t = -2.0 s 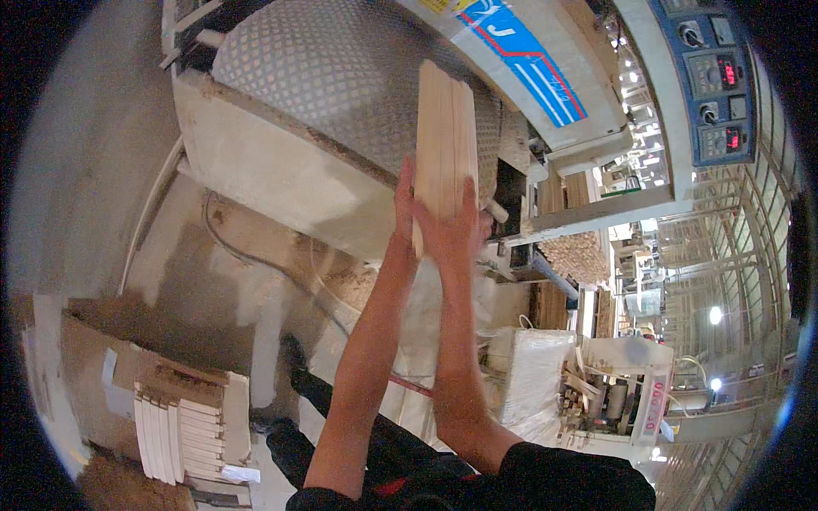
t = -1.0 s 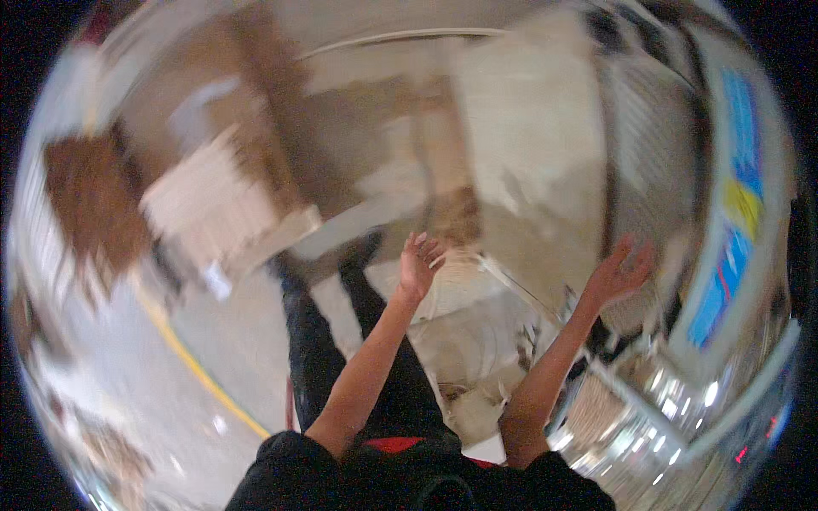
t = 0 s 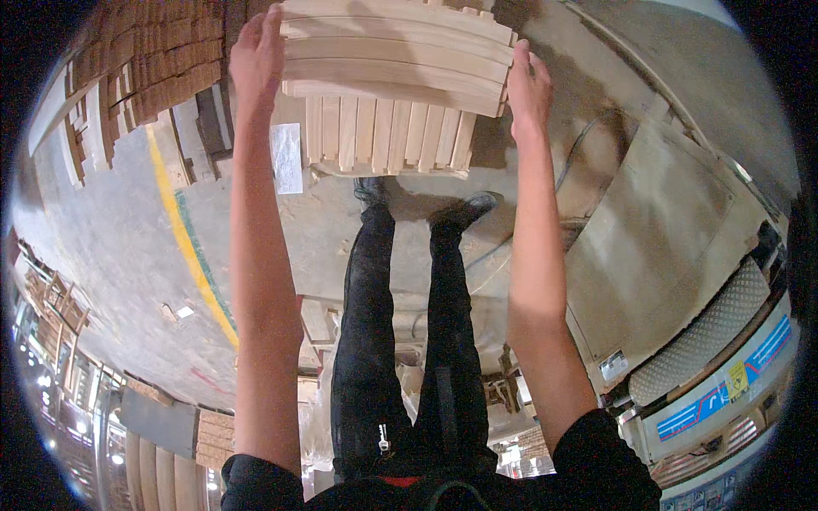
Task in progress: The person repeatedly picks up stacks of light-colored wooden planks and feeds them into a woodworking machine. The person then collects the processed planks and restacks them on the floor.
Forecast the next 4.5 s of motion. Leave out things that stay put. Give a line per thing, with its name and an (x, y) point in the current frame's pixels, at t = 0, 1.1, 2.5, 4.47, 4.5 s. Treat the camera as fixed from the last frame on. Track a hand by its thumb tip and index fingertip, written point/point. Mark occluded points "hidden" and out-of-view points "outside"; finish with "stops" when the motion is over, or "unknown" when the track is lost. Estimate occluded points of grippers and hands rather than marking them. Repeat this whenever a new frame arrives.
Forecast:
bundle of light wooden planks: (394, 66) (395, 161) (520, 292) (694, 363) (697, 359)
left hand: (276, 13)/(262, 18) (311, 125)/(291, 132) (474, 290)/(515, 209) (677, 343)/(669, 341) (675, 344)/(668, 334)
right hand: (516, 43)/(524, 55) (458, 159)/(485, 143) (511, 357)/(578, 307) (701, 352)/(687, 370) (702, 353)/(688, 370)

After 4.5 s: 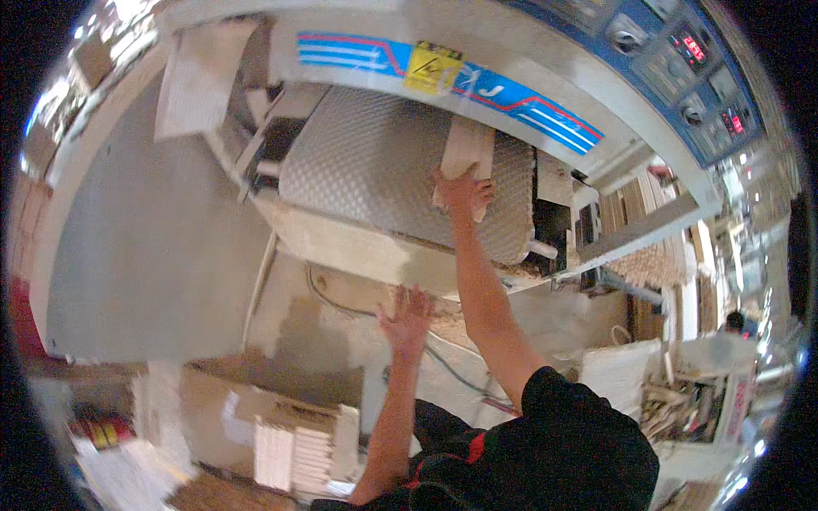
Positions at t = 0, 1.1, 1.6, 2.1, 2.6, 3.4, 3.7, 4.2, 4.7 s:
bundle of light wooden planks: (275, 456) (271, 461) (270, 462) (268, 460) (270, 460) (272, 460) (273, 460) (294, 455) (430, 294)
left hand: (389, 306)/(403, 288) (344, 500)/(346, 488) (301, 472)/(303, 460) (285, 458)/(291, 452) (285, 464)/(292, 454) (289, 469)/(293, 460) (289, 471)/(291, 462) (290, 467)/(291, 439) (405, 287)/(453, 268)
right hand: (446, 169)/(490, 162) (290, 438)/(255, 442) (289, 436)/(254, 441) (294, 444)/(258, 443) (295, 447)/(265, 441) (297, 451)/(265, 438) (300, 455)/(267, 441) (341, 475)/(316, 440) (431, 336)/(476, 293)

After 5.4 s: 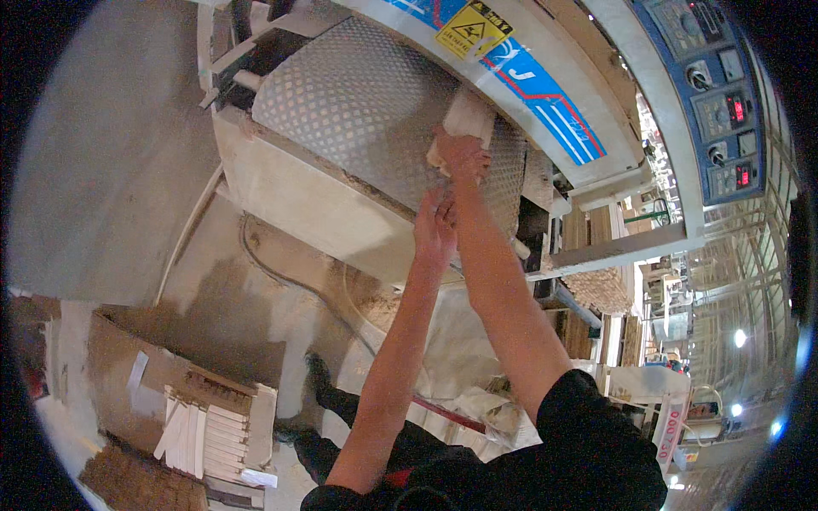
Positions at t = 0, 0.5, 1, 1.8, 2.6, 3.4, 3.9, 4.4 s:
bundle of light wooden planks: (465, 128) (397, 196) hidden hidden hidden hidden hidden hidden
bundle of light wooden planks: (187, 437) (187, 437) (180, 441) (183, 439) (187, 439) (190, 437) (195, 433) (211, 441)
left hand: (429, 195)/(442, 187) (260, 399)/(264, 388) (193, 464)/(189, 469) (174, 465)/(178, 460) (172, 461)/(183, 458) (183, 464)/(189, 464) (201, 463)/(198, 468) (216, 478)/(215, 467)
right hand: (438, 132)/(488, 149) (293, 290)/(298, 269) (186, 410)/(171, 396) (200, 404)/(196, 383) (200, 419)/(177, 399) (210, 429)/(178, 430) (209, 427)/(178, 431) (232, 453)/(196, 432)

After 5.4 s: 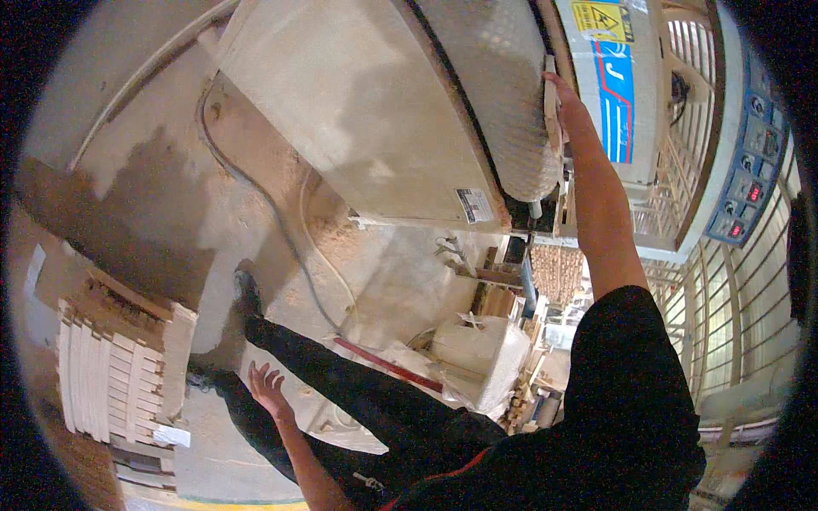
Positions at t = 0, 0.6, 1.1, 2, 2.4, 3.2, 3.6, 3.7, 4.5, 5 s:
bundle of light wooden planks: (92, 383) (92, 383) (92, 383) (92, 383) (92, 383) (98, 383) (94, 383) (92, 386) (553, 234) (605, 136)
left hand: (255, 371)/(255, 361) (263, 377)/(263, 366) (249, 394)/(252, 382) (227, 421)/(231, 406) (227, 418)/(231, 404) (228, 424)/(234, 407) (232, 423)/(234, 407) (232, 423)/(235, 408) (463, 348)/(454, 290) (552, 123)/(569, 134)
right hand: (546, 75)/(539, 80) (570, 99)/(576, 110) (206, 381)/(194, 371) (140, 364)/(123, 362) (124, 373)/(105, 368) (117, 372)/(75, 356) (120, 374)/(76, 358) (120, 378)/(75, 363) (518, 238)/(509, 221) (532, 106)/(556, 138)

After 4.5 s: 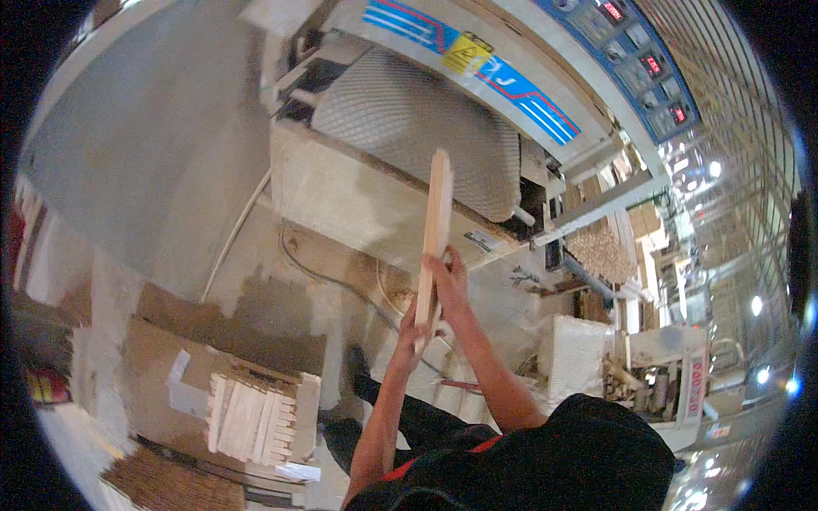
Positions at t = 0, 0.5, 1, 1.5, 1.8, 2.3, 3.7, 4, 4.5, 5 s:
bundle of light wooden planks: (435, 245) (483, 150) (477, 122) (456, 149) hidden hidden hidden hidden hidden hidden
bundle of light wooden planks: (244, 419) (244, 419) (244, 419) (244, 419) (244, 419) (241, 416) (287, 393) (428, 216) (461, 144) (460, 133)
left hand: (412, 320)/(420, 296) (439, 173)/(463, 166) (453, 158)/(456, 160) (302, 373)/(310, 368) (255, 457)/(257, 458) (225, 438)/(223, 447) (301, 427)/(295, 397) (426, 300)/(420, 273) (436, 166)/(453, 162) (429, 156)/(450, 161)
right hand: (418, 257)/(437, 246) (439, 162)/(477, 164) (444, 135)/(477, 138) (343, 309)/(343, 295) (272, 389)/(271, 374) (253, 402)/(233, 369) (345, 420)/(309, 371) (419, 256)/(440, 221) (442, 146)/(477, 152) (441, 126)/(474, 135)

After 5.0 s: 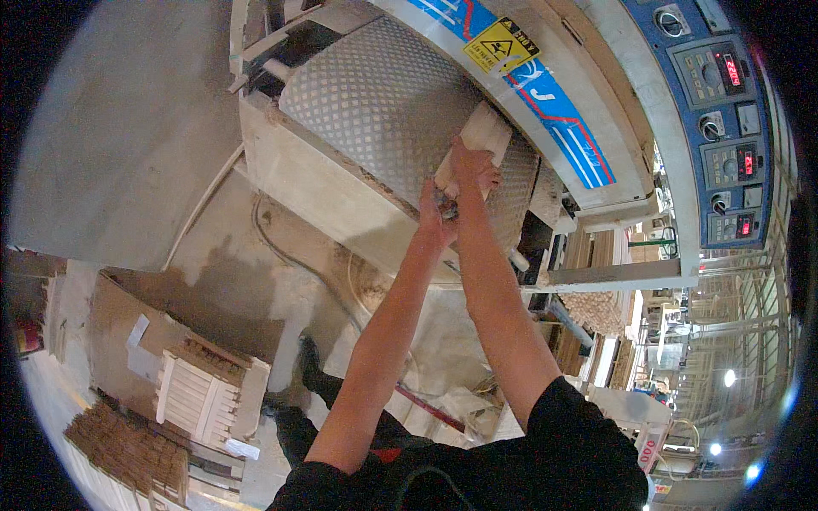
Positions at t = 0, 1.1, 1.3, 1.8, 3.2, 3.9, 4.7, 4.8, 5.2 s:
bundle of light wooden planks: (166, 388) (170, 382) (174, 381) (181, 382) (297, 486) (475, 195) (470, 156) (476, 155) (470, 147)
left hand: (424, 178)/(451, 185) (166, 407)/(155, 397) (174, 406)/(165, 396) (188, 405)/(165, 392) (257, 502)/(264, 458) (430, 216)/(448, 220) (424, 157)/(431, 164) (425, 152)/(431, 161) (424, 149)/(426, 158)
right hand: (453, 138)/(491, 157) (174, 367)/(164, 360) (182, 365)/(172, 361) (192, 373)/(174, 358) (361, 495)/(320, 462) (437, 210)/(491, 225) (462, 196)/(476, 191) (459, 195)/(471, 191) (439, 225)/(441, 226)

